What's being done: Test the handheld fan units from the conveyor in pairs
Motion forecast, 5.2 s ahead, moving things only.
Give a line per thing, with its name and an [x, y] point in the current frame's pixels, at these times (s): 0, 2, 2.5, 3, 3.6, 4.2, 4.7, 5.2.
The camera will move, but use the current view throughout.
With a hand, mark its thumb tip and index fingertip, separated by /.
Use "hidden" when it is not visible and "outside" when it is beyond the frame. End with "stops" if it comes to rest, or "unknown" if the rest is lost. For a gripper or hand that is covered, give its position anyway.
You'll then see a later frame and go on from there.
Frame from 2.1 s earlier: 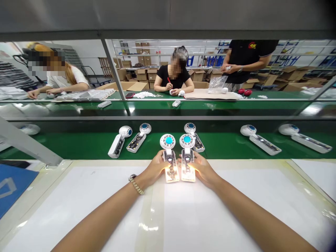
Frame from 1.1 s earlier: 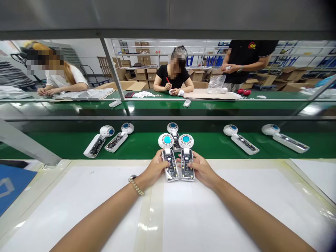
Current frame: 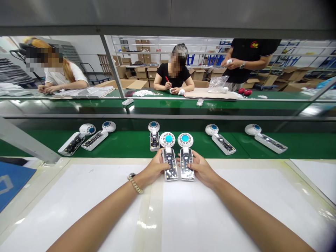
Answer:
white handheld fan with blue center: [169, 157] [45, 121] stops
white handheld fan with blue center: [186, 157] [202, 137] stops
white handheld fan with blue center: [154, 137] [126, 146] [159, 157] [160, 161] stops
white handheld fan with blue center: [220, 139] [177, 152] [183, 155] [182, 156] stops
left hand: [172, 167]/[171, 151] [135, 139]/[133, 140] [163, 158]/[160, 151] [164, 167]/[162, 154] [165, 166]/[163, 154] [165, 167]/[164, 154] [166, 170]/[164, 154] [166, 170]/[164, 154]
right hand: [187, 165]/[184, 151] [174, 150]/[177, 151] [182, 161]/[182, 148] [182, 161]/[181, 149] [183, 161]/[180, 149] [182, 162]/[181, 150] [182, 165]/[180, 150] [182, 165]/[180, 150]

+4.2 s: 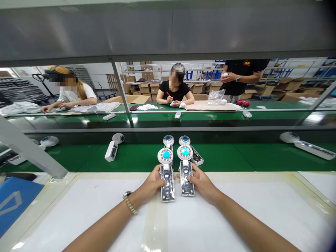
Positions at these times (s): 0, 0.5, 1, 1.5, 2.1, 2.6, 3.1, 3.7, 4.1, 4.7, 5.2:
white handheld fan with blue center: [166, 176] [167, 176] [167, 176] [167, 176] [167, 175] [172, 165] [178, 150] stops
white handheld fan with blue center: [186, 172] [186, 172] [186, 173] [187, 172] [191, 173] [203, 156] [198, 148] stops
white handheld fan with blue center: [193, 150] [193, 150] [193, 150] [193, 150] [193, 150] [193, 150] [135, 151] [161, 165] [172, 175] stops
white handheld fan with blue center: [307, 146] [307, 146] [307, 146] [307, 146] [307, 146] [307, 146] [251, 145] [212, 162] [191, 172] stops
left hand: [169, 182]/[168, 167] [171, 185]/[168, 168] [171, 184]/[168, 168] [169, 184]/[168, 168] [169, 179]/[170, 167] [173, 148]/[176, 158] [140, 147]/[135, 152] [166, 158]/[166, 158] [175, 177]/[174, 166] [177, 181]/[176, 167] [177, 181]/[174, 167]
right hand: [186, 175]/[185, 163] [187, 179]/[184, 163] [187, 179]/[184, 163] [187, 179]/[185, 164] [188, 177]/[185, 166] [192, 146]/[189, 157] [254, 147]/[259, 148] [201, 157]/[199, 160] [188, 170]/[188, 161] [189, 175]/[188, 163] [188, 176]/[187, 163]

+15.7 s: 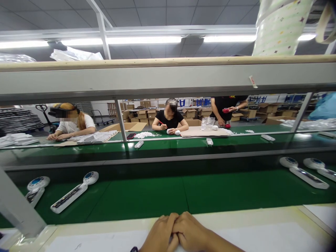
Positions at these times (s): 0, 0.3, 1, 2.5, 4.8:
white handheld fan with blue center: [303, 173] [303, 173] [303, 173] [303, 173] [239, 183]
white handheld fan with blue center: [322, 169] [322, 169] [322, 169] [322, 169] outside
left hand: [173, 235]/[180, 223] [173, 236]/[180, 225] [173, 236]/[180, 226] [173, 236]/[181, 224] [221, 181]/[219, 185]
right hand: [179, 236]/[170, 241] [179, 236]/[171, 241] [179, 236]/[171, 241] [179, 236]/[170, 240] [245, 183]/[245, 178]

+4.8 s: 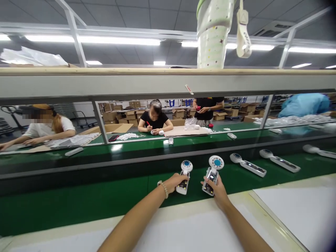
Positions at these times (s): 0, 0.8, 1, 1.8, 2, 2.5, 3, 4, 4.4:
white handheld fan with blue center: [184, 177] [124, 210] [123, 210] [125, 210] [126, 209] [128, 209] [129, 210] [131, 210] [119, 222]
white handheld fan with blue center: [212, 176] [133, 202] [134, 201] [138, 200] [141, 200] [143, 201] [145, 200] [149, 200] [163, 211]
left hand: [188, 177]/[187, 180] [137, 212]/[137, 201] [136, 214]/[139, 201] [137, 215]/[139, 202] [138, 214]/[139, 201] [137, 216]/[138, 201] [138, 219]/[139, 201] [138, 219]/[139, 201] [127, 194]/[136, 207]
right hand: [205, 177]/[209, 172] [150, 204]/[152, 191] [151, 203]/[153, 191] [149, 202]/[152, 192] [149, 203]/[152, 192] [149, 204]/[153, 191] [149, 208]/[153, 190] [148, 208]/[153, 190] [171, 184]/[157, 202]

